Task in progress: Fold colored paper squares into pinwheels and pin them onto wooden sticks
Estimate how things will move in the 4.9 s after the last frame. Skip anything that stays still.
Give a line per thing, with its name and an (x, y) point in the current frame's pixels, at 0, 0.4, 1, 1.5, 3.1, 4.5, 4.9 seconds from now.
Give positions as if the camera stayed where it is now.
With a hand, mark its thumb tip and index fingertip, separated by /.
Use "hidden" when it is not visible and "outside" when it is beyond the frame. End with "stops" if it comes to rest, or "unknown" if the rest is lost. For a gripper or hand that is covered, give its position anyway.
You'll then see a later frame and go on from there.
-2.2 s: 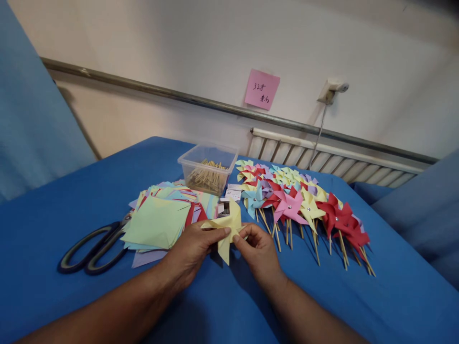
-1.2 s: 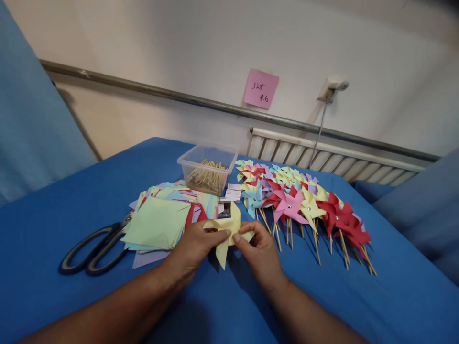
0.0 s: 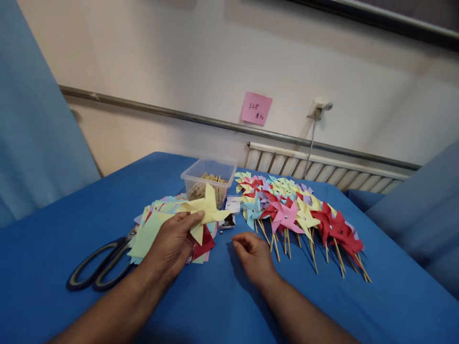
yellow paper pinwheel: (206, 211) (209, 214) (216, 218) (219, 223) stops
left hand: (209, 213)/(206, 214) (211, 217)/(211, 214) (217, 221)/(215, 225) (220, 223)/(217, 232) stops
right hand: (234, 242)/(230, 241) (223, 236)/(217, 234) (227, 244)/(224, 246) (229, 247)/(225, 251) (230, 250)/(225, 250) (232, 243)/(227, 239) (234, 243)/(229, 243)

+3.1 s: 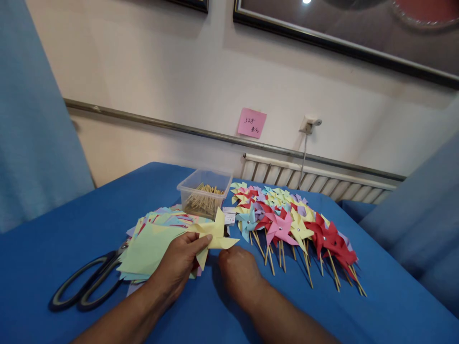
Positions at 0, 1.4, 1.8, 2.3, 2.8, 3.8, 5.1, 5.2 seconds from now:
yellow paper pinwheel: (214, 235) (217, 235) (217, 236) (223, 241) (226, 244) stops
left hand: (215, 236)/(210, 246) (216, 235)/(214, 246) (215, 234)/(213, 246) (224, 244)/(215, 256) (228, 250)/(225, 256) (229, 251)/(226, 252) stops
right hand: (226, 264)/(221, 264) (228, 256)/(222, 252) (230, 256)/(225, 256) (235, 252)/(234, 256) stops

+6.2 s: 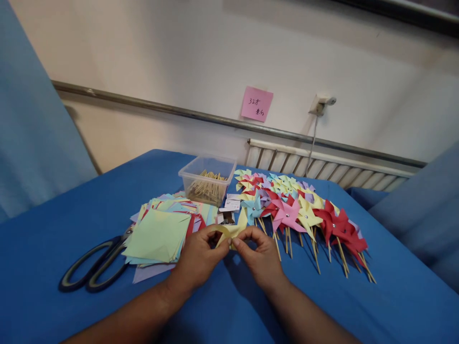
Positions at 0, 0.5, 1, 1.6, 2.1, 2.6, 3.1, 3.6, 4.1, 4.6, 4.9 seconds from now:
right hand: (235, 240)/(237, 244) (234, 241)/(239, 225) (234, 240)/(234, 236) (235, 241)/(234, 236) (236, 239)/(235, 236) (234, 239)/(236, 238) (235, 239)/(235, 234) (235, 240)/(234, 233) (235, 242)/(234, 235) (233, 244)/(234, 235) (235, 242)/(235, 231)

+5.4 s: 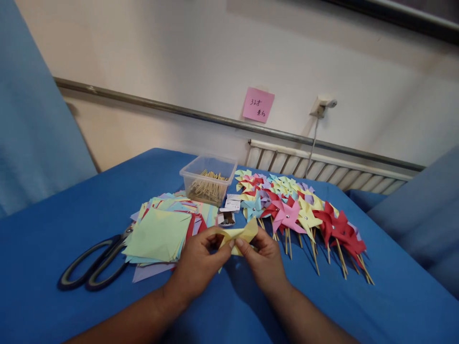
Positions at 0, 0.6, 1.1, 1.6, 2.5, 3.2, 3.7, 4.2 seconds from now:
yellow paper pinwheel: (237, 237) (235, 232) (236, 233) (242, 222) (220, 232) (240, 260) stops
left hand: (237, 242)/(235, 241) (237, 236)/(230, 242) (239, 239)/(234, 241) (233, 237)/(230, 234) (229, 232)/(230, 233) (239, 259)/(236, 260) (238, 267)/(237, 268) (239, 263)/(235, 263)
right hand: (237, 241)/(235, 230) (238, 238)/(234, 230) (235, 236)/(235, 230) (252, 232)/(248, 229) (227, 261)/(223, 236) (206, 172)/(206, 172) unknown

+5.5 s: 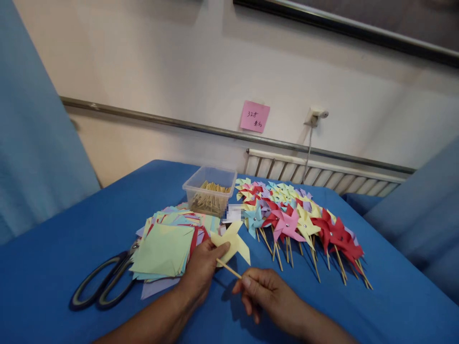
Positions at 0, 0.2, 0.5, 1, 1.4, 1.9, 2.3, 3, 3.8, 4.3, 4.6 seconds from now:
yellow paper pinwheel: (232, 243) (233, 244) (234, 244) (238, 245) (238, 244) (240, 248) (240, 248) (242, 251) stops
wooden stick: (234, 272) (246, 263) (246, 273) (250, 270) (253, 267) (248, 270) (252, 282) (248, 288) stops
left hand: (234, 243)/(232, 245) (236, 244)/(234, 245) (236, 244)/(233, 244) (240, 245)/(236, 246) (241, 245)/(237, 246) (243, 248)/(239, 250) (243, 248)/(238, 251) (244, 252)/(239, 254) (244, 254)/(240, 255) (242, 256)/(237, 258) (242, 257)/(238, 259)
right hand: (243, 275)/(236, 294) (248, 266)/(247, 269) (248, 272)/(254, 278) (252, 274)/(255, 275) (256, 269)/(255, 268) (253, 262)/(248, 266) (254, 262)/(250, 278) (245, 268)/(237, 279) (242, 272)/(245, 285) stops

